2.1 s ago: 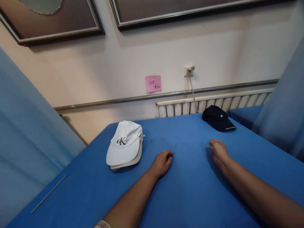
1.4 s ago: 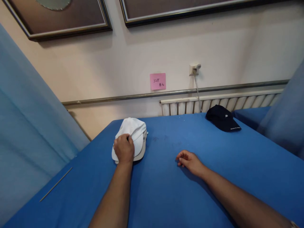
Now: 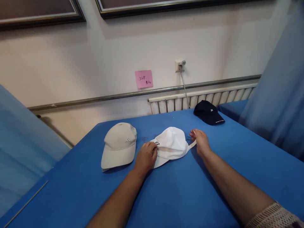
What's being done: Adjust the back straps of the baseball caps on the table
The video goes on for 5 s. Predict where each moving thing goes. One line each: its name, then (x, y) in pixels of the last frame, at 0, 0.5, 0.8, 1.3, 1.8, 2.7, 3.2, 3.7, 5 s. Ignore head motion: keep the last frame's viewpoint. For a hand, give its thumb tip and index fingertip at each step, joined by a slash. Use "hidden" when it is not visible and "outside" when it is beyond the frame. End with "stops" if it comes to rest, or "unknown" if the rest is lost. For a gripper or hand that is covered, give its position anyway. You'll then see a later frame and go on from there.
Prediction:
white baseball cap with black CK logo: (169, 144) (162, 138) (165, 139) (166, 138) (165, 138) (167, 137) (163, 134) (163, 134) (159, 136)
left hand: (156, 149)/(158, 149) (149, 143)/(152, 140) (150, 143)/(149, 138) (162, 149)/(158, 147) unknown
right hand: (194, 130)/(192, 131) (180, 139)/(180, 134) (178, 140)/(178, 143) (181, 139)/(182, 139) (172, 151)/(172, 153) (179, 151)/(180, 150) (181, 143)/(181, 145) (179, 144)/(180, 146) (173, 146)/(175, 147)

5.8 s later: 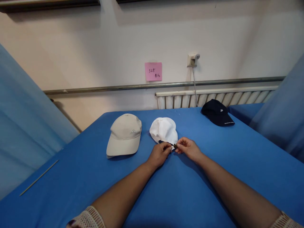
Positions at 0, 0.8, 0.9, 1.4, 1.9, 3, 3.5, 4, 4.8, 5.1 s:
left hand: (172, 149)/(173, 151) (172, 149)/(174, 148) (171, 149)/(173, 146) (176, 150)/(176, 145) (172, 147)/(173, 146) (171, 146)/(172, 143) (172, 148)/(172, 143) (172, 148)/(172, 145) stops

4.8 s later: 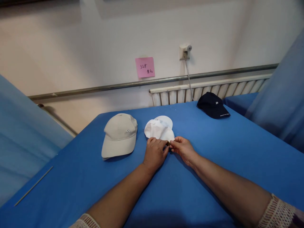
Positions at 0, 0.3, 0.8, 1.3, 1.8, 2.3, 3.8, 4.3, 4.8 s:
white baseball cap with black CK logo: (159, 129) (159, 129) (160, 129) (159, 130) (160, 130) (161, 129) (167, 133) (168, 137) (167, 140)
left hand: (169, 146)/(168, 146) (169, 147)/(169, 144) (168, 147)/(169, 141) (168, 146)/(169, 141) (170, 146)/(170, 141) (164, 144)/(165, 136) (158, 140)/(160, 140) (161, 143)/(164, 143) (156, 146)/(155, 145)
right hand: (170, 141)/(174, 143) (168, 143)/(174, 143) (169, 143)/(174, 140) (168, 144)/(174, 138) (170, 143)/(174, 138) (172, 140)/(175, 136) (180, 137)/(182, 130) (182, 131)/(180, 131) (182, 137)/(180, 136)

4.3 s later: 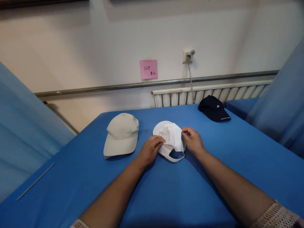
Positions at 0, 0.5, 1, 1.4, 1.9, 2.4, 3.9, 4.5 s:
white baseball cap with black CK logo: (170, 138) (169, 141) (169, 144) (167, 144) (167, 143) (167, 143) (165, 146) (166, 146)
left hand: (162, 143)/(165, 143) (157, 146)/(157, 145) (155, 141)/(155, 143) (153, 139)/(152, 142) (157, 145)/(151, 151) (158, 147)/(151, 156) (149, 154)/(150, 153) (153, 143)/(153, 137)
right hand: (183, 133)/(181, 132) (183, 138)/(181, 138) (184, 138)/(181, 136) (184, 136)/(181, 135) (182, 139)/(181, 138) (182, 139)/(180, 139) (181, 145)/(178, 144) (179, 145)/(176, 145)

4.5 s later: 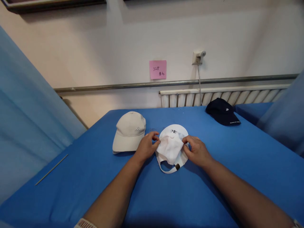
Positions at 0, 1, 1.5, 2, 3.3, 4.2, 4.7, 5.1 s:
white baseball cap with black CK logo: (172, 145) (174, 151) (172, 151) (173, 151) (180, 157) (177, 153) (179, 157) (180, 157)
left hand: (160, 141)/(160, 135) (170, 149)/(167, 144) (180, 154)/(177, 146) (170, 145)/(167, 140) (163, 151)/(164, 141) (160, 144)/(159, 142) (164, 150)/(164, 148) (166, 152)/(167, 151)
right hand: (186, 145)/(183, 145) (186, 144)/(186, 144) (181, 146)/(181, 144) (186, 145)/(184, 144) (194, 147)/(192, 148) (198, 147)/(196, 149) (196, 148)/(193, 151) (195, 149)/(191, 151)

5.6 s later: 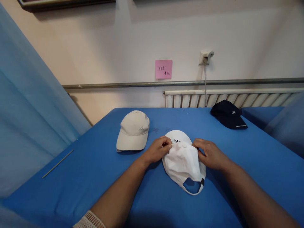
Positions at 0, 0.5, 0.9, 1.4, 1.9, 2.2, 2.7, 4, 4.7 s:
white baseball cap with black CK logo: (183, 160) (179, 164) (179, 164) (175, 161) (172, 164) (172, 162) (180, 163) (172, 169) (173, 165)
left hand: (172, 146)/(171, 149) (170, 142)/(166, 145) (167, 156)/(164, 158) (161, 144)/(159, 148) (161, 140)/(160, 144) (164, 139)/(162, 142) (161, 136)/(159, 140) (161, 152)/(164, 148) (160, 145)/(160, 141)
right hand: (199, 151)/(196, 154) (194, 153)/(191, 151) (195, 156)/(196, 156) (195, 151)/(197, 151) (189, 160)/(189, 161) (184, 162)/(178, 150) (194, 150)/(195, 151) (182, 156)/(182, 157) (184, 153)/(185, 154)

